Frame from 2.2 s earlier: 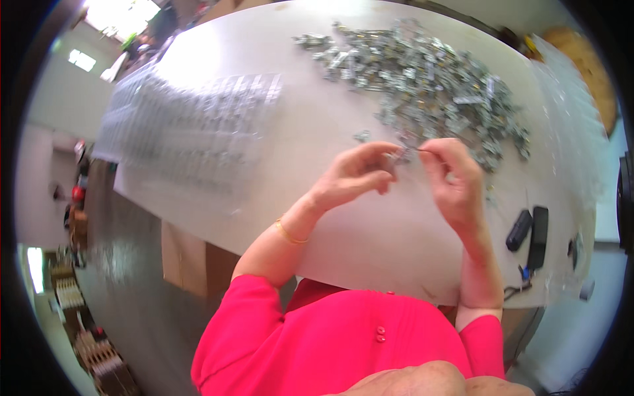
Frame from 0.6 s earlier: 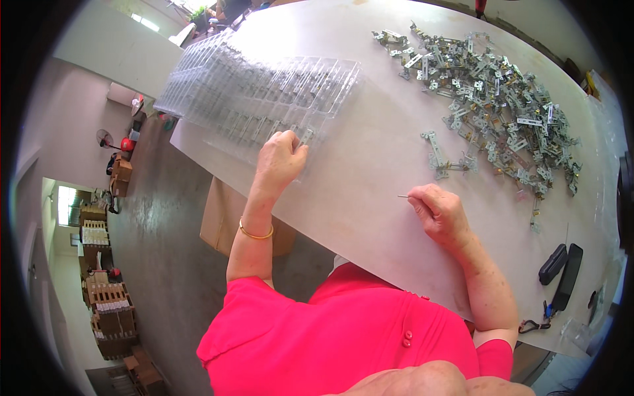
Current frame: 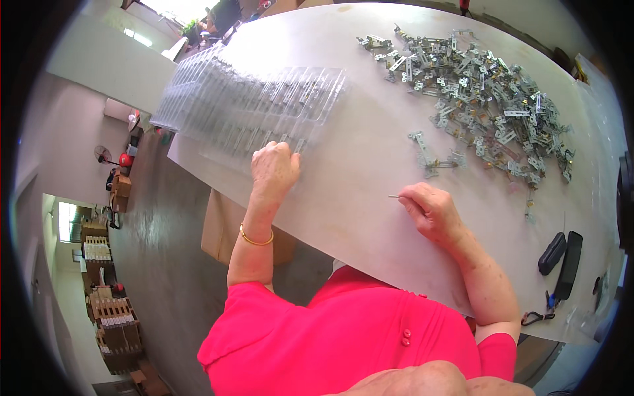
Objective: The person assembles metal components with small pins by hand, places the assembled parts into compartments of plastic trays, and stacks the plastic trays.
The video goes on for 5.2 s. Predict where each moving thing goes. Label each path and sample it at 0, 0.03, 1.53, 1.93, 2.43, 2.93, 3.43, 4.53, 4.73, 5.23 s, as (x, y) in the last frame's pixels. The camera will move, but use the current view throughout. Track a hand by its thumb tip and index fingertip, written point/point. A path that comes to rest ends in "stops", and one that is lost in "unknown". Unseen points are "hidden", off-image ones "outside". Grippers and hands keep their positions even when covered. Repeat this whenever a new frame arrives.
thin metal pin: (394, 196) (395, 196) (444, 155) (442, 156) (437, 156) (460, 150) (440, 149) (437, 167) (434, 167) (454, 148)
metal bracket with brass fittings: (423, 152) (423, 152) (429, 154) (432, 149) (432, 154) (436, 156) (430, 145) (433, 158) (422, 164) (430, 143)
left hand: (296, 154)/(286, 158) (297, 153)/(287, 157) (419, 151)/(427, 157) (424, 145)/(423, 160) (427, 156)/(421, 158) (427, 155)/(423, 166) (417, 139)/(418, 158) (425, 152)/(422, 170) (419, 148)/(428, 171) (416, 145)/(431, 129)
right hand: (405, 201)/(405, 196) (405, 201)/(405, 196) (445, 167)/(443, 164) (444, 166)/(445, 161) (442, 165)/(443, 157) (460, 156)/(461, 152) (445, 159)/(445, 154) (445, 171)/(448, 167) (439, 175)/(442, 172) (456, 152)/(452, 153)

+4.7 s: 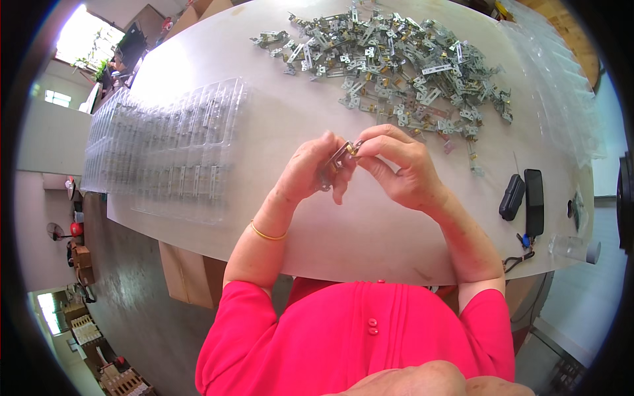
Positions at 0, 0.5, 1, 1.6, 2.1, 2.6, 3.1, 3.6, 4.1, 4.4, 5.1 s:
thin metal pin: (355, 154) (372, 126) (356, 142) (352, 149) (359, 133) (354, 140) (360, 132) (366, 126) (360, 142) (360, 148) (342, 164)
metal bracket with brass fittings: (338, 158) (341, 132) (341, 155) (345, 155) (336, 146) (354, 152) (355, 161) (357, 143) (352, 134) (355, 134) (313, 111)
left hand: (333, 138)/(350, 159) (328, 137)/(341, 115) (339, 140)/(353, 149) (358, 159)/(357, 160) (333, 136)/(346, 149) (351, 151)/(357, 158) (361, 167)/(359, 166) (348, 156)/(357, 146) (352, 151)/(351, 127) (354, 156)/(351, 127) (316, 125)/(310, 117)
right hand: (362, 161)/(364, 157) (376, 130)/(371, 132) (363, 149)/(366, 146) (362, 153)/(363, 147) (367, 142)/(367, 138) (370, 144)/(366, 142) (369, 143)/(367, 138) (373, 137)/(372, 135) (372, 149)/(374, 149) (370, 155)/(373, 155) (355, 169)/(357, 168)

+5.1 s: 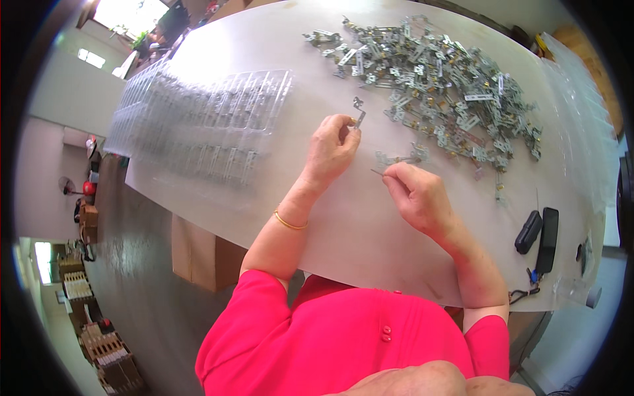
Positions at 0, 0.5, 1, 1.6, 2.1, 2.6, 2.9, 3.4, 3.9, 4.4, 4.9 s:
thin metal pin: (377, 172) (370, 181) (369, 180) (368, 180) (367, 180) (366, 180) (366, 180) (396, 152) (392, 160) hidden hidden
metal bracket with brass fittings: (358, 116) (353, 122) (341, 117) (329, 104) (264, 92) (267, 92) (270, 92) (271, 103) stops
left hand: (357, 130)/(351, 122) (351, 134)/(348, 124) (341, 128)/(337, 119) (325, 116)/(320, 112) (265, 98)/(258, 99) (271, 98)/(263, 99) (270, 99)/(266, 99) (376, 139)/(375, 133) (374, 151)/(381, 160) (424, 238)/(425, 237) (437, 235)/(435, 231)
right hand: (389, 180)/(392, 178) (380, 188)/(382, 185) (379, 188)/(380, 184) (378, 187)/(381, 185) (377, 186)/(379, 184) (377, 186)/(378, 184) (377, 186)/(379, 184) (398, 162)/(392, 164) (407, 155)/(404, 151) (559, 119)/(566, 113) (594, 150)/(598, 157)

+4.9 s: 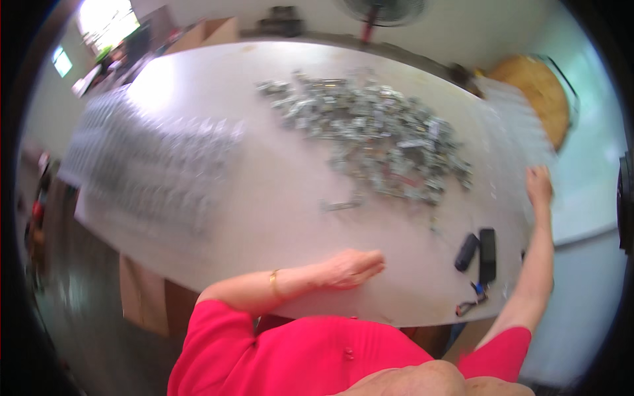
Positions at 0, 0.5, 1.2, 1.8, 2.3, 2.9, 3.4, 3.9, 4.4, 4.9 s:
clear plastic compartment tray: (520, 134) (462, 53) (169, 172) (164, 175) (173, 173) (177, 169) stops
left hand: (381, 267)/(378, 265) (396, 265)/(390, 262) (394, 261)/(410, 248) (372, 251)/(385, 237) (372, 252)/(384, 238) (398, 284)/(413, 274) (395, 281)/(409, 270) unknown
right hand: (529, 171)/(533, 176) (500, 127)/(504, 133) (200, 221)/(209, 220) (187, 237)/(191, 231) (195, 236)/(199, 232) (188, 246)/(191, 239) (184, 251)/(186, 242) (204, 217)/(207, 203) (386, 207)/(381, 202) (347, 226)/(345, 221)

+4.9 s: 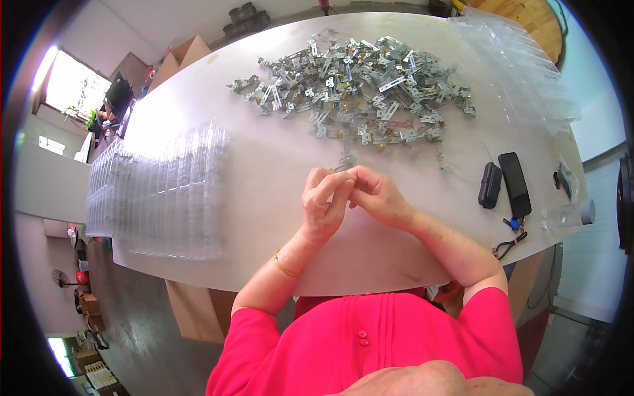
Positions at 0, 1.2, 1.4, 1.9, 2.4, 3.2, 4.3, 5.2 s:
thin metal pin: hidden (371, 154) (360, 175) (339, 190) (349, 160) (344, 169) (344, 166) (354, 161)
metal bracket with brass fittings: (342, 165) (345, 175) (342, 175) (331, 164) (327, 162) (334, 175) (324, 178) (353, 191)
left hand: (349, 181)/(349, 177) (318, 162)/(325, 171) (316, 158)/(327, 168) (319, 153)/(340, 151) (326, 163)/(330, 159) (343, 176)/(339, 167) (323, 168)/(328, 163) (350, 189)/(341, 184)
right hand: (344, 190)/(342, 185) (365, 164)/(366, 161) (364, 169)/(364, 167) (346, 184)/(339, 178) (352, 171)/(351, 162) (352, 174)/(353, 168) (351, 174)/(348, 170) (357, 169)/(351, 171)

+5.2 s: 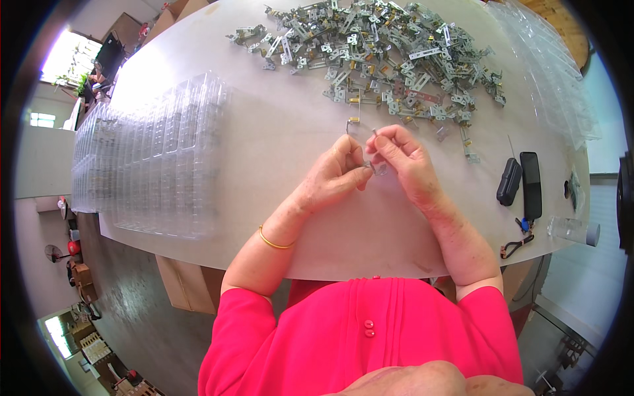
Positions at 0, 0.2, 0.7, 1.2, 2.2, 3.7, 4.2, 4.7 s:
thin metal pin: (375, 133) (382, 144) (392, 124) (376, 135) (366, 140) (375, 132) (370, 137) (364, 139)
metal bracket with brass fittings: (371, 166) (357, 150) (361, 138) (347, 143) (344, 140) (347, 134) (348, 140) (369, 151)
left hand: (368, 165)/(357, 157) (355, 148)/(347, 148) (340, 142)/(351, 129) (348, 143)/(359, 146) (349, 142)/(338, 152) (341, 142)/(351, 155) (345, 144)/(350, 155) (359, 159)/(355, 158)
right hand: (378, 143)/(370, 144) (388, 144)/(383, 139) (394, 134)/(386, 133) (380, 145)/(378, 140) (372, 150)/(375, 146) (379, 142)/(377, 141) (374, 145)/(373, 145) (381, 146)/(371, 142)

